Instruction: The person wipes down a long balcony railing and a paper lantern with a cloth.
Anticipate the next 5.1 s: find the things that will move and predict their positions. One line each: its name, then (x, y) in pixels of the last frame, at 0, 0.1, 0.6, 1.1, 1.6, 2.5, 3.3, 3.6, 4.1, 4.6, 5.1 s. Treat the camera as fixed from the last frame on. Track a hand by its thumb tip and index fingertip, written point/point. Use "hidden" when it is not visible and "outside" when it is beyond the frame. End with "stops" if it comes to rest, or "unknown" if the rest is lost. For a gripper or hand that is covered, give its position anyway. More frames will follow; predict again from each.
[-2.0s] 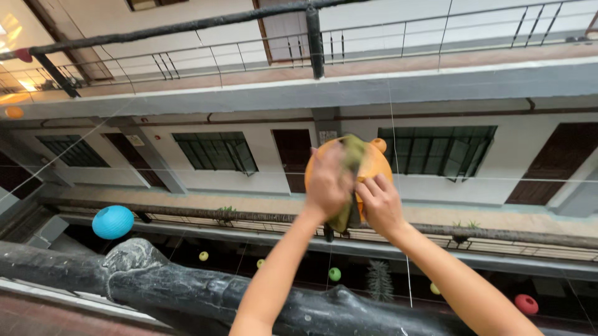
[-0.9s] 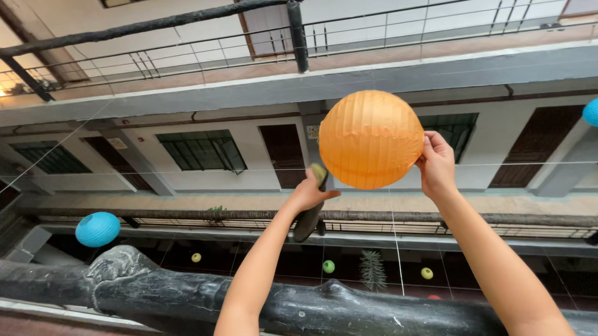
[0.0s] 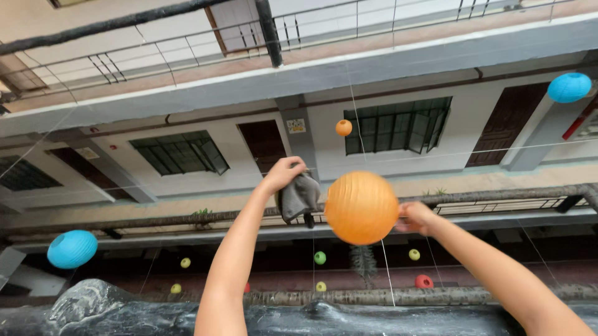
orange paper lantern: (362, 207) (350, 223) (317, 232) (338, 264) (339, 261) (366, 248) (366, 248) (366, 248) (366, 248) hidden hidden
grey and green cloth: (298, 198) (300, 203) (295, 210) (285, 242) (289, 262) (305, 243) (445, 241) (475, 277) outside outside outside
left hand: (304, 167)/(304, 169) (316, 176)/(315, 176) (329, 216)/(330, 217) (312, 233)/(314, 228) (305, 244)/(306, 239) (307, 229)/(303, 220) (410, 201)/(414, 194) (461, 214)/(466, 205) outside/(522, 309) outside/(559, 315) outside
right hand: (393, 211)/(391, 212) (395, 224)/(392, 225) (336, 224)/(325, 201) (339, 235)/(345, 241) (345, 240)/(347, 243) (358, 219)/(354, 217) (463, 223)/(456, 220) (532, 256)/(522, 250) outside outside outside

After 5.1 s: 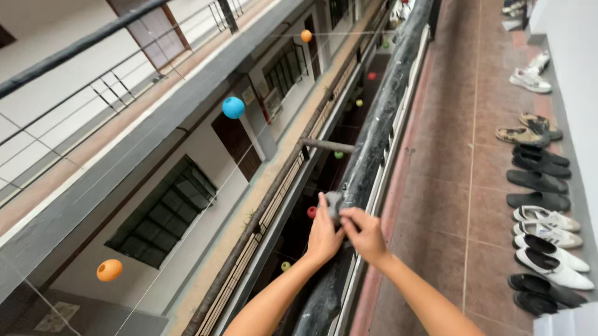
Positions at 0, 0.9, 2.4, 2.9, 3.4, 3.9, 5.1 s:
grey and green cloth: (334, 211) (344, 207) (314, 168) (325, 131) (354, 102) (362, 89) (350, 87)
left hand: (343, 229)/(315, 198) (355, 221)/(325, 187) (331, 190)/(311, 167) (337, 144)/(310, 123) (366, 113)/(355, 88) (360, 90)/(350, 94) (358, 102)/(350, 76)
right hand: (341, 225)/(339, 219) (356, 178)/(351, 179) (385, 151)/(379, 150) (386, 155)/(381, 155) (400, 151)/(395, 150) (409, 147)/(403, 146) (404, 136)/(399, 135)

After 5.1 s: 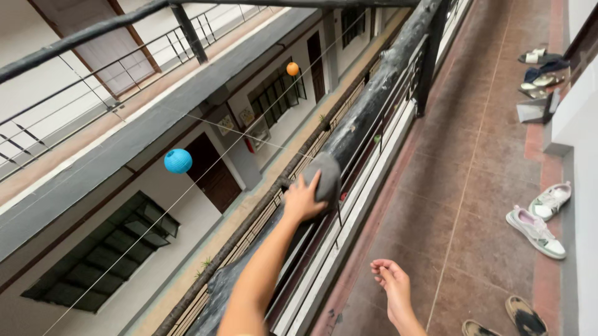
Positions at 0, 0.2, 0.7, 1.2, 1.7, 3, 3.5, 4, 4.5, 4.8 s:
grey and green cloth: (318, 184) (301, 203) (341, 154) (375, 129) (390, 110) (375, 116) (374, 106) (392, 70) (350, 107) (373, 90)
left hand: (325, 205)/(319, 169) (305, 228)/(296, 189) (354, 160)/(327, 143) (389, 138)/(366, 111) (396, 119)/(386, 91) (386, 124)/(356, 113) (385, 126)/(389, 97) (398, 83)/(393, 58) (354, 110)/(337, 107) (381, 103)/(364, 83)
right hand: (381, 266)/(374, 262) (380, 249)/(375, 246) (394, 208)/(387, 205) (430, 210)/(425, 207) (428, 171)/(422, 168) (419, 128)/(414, 126) (411, 108)/(407, 107) (435, 123)/(430, 122) (421, 113)/(417, 112) (419, 107)/(414, 107)

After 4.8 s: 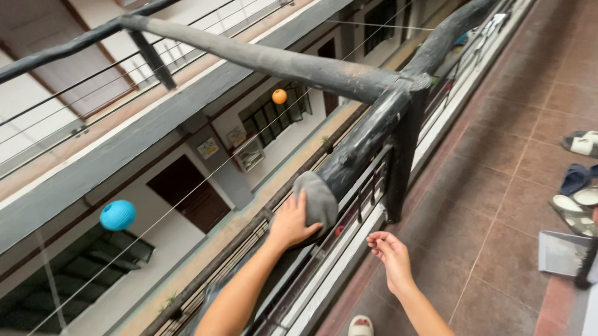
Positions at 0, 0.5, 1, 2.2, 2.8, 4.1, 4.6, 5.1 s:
grey and green cloth: (312, 203) (334, 187) (336, 198) (340, 149) (309, 145) (319, 96) (211, 118) (294, 118)
left hand: (320, 226)/(299, 189) (332, 202)/(329, 178) (339, 197)/(343, 189) (350, 160)/(325, 146) (305, 146)/(309, 138) (318, 112)/(318, 107) (229, 102)/(219, 101) (286, 142)/(282, 119)
right hand: (379, 240)/(372, 237) (383, 232)/(377, 227) (384, 213)/(378, 210) (382, 184)/(376, 183) (390, 129)/(386, 126) (361, 101)/(357, 101) (364, 113)/(358, 114) (362, 102)/(357, 104)

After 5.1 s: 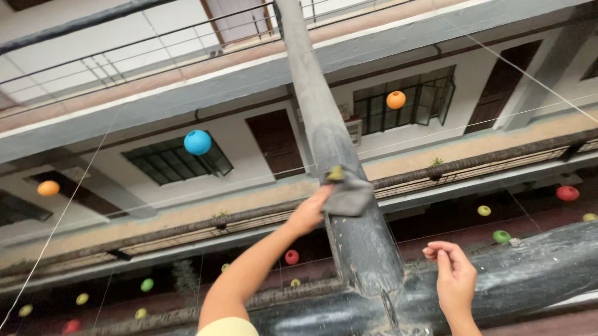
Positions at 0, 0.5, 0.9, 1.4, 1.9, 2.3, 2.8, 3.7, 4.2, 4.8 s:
grey and green cloth: (347, 192) (333, 188) (247, 242) (324, 206) (313, 228) (344, 281) (340, 263) (341, 290) (263, 266) outside
left hand: (318, 214)/(330, 187) (314, 203)/(317, 181) (256, 230)/(263, 225) (300, 188)/(323, 183) (282, 223)/(307, 213) (375, 302)/(367, 276) (330, 270)/(327, 277) (315, 304)/(340, 287) (235, 275)/(244, 261) outside/(405, 305)
right hand: (439, 251)/(430, 245) (425, 238)/(416, 236) (424, 249)/(415, 247) (483, 293)/(475, 287) (507, 328)/(498, 322) (530, 328)/(521, 320) (508, 305)/(499, 301) (480, 316)/(472, 310) (438, 322)/(429, 316) (432, 333)/(418, 309)

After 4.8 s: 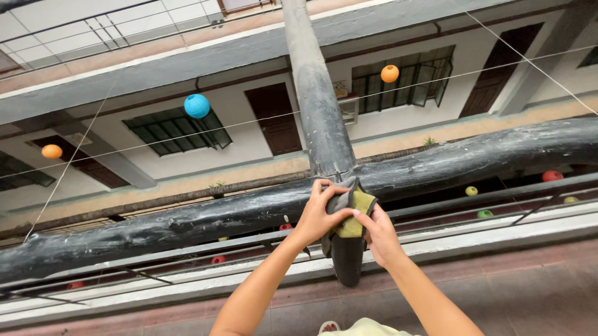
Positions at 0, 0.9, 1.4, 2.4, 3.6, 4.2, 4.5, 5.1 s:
grey and green cloth: (348, 212) (356, 116) (369, 131) (361, 184) (381, 176) (465, 176) (367, 204) (445, 190)
left hand: (349, 212)/(342, 190) (367, 111)/(370, 106) (372, 106)/(376, 104) (383, 203)/(378, 161) (410, 193)/(395, 151) (481, 203)/(493, 153) (378, 222)/(376, 181) (473, 211)/(457, 168)
right hand: (360, 209)/(354, 198) (433, 123)/(436, 111) (433, 149)/(429, 143) (416, 212)/(416, 200) (443, 230)/(438, 225) (464, 213)/(460, 207) (442, 190)/(437, 185) (493, 212)/(485, 207)

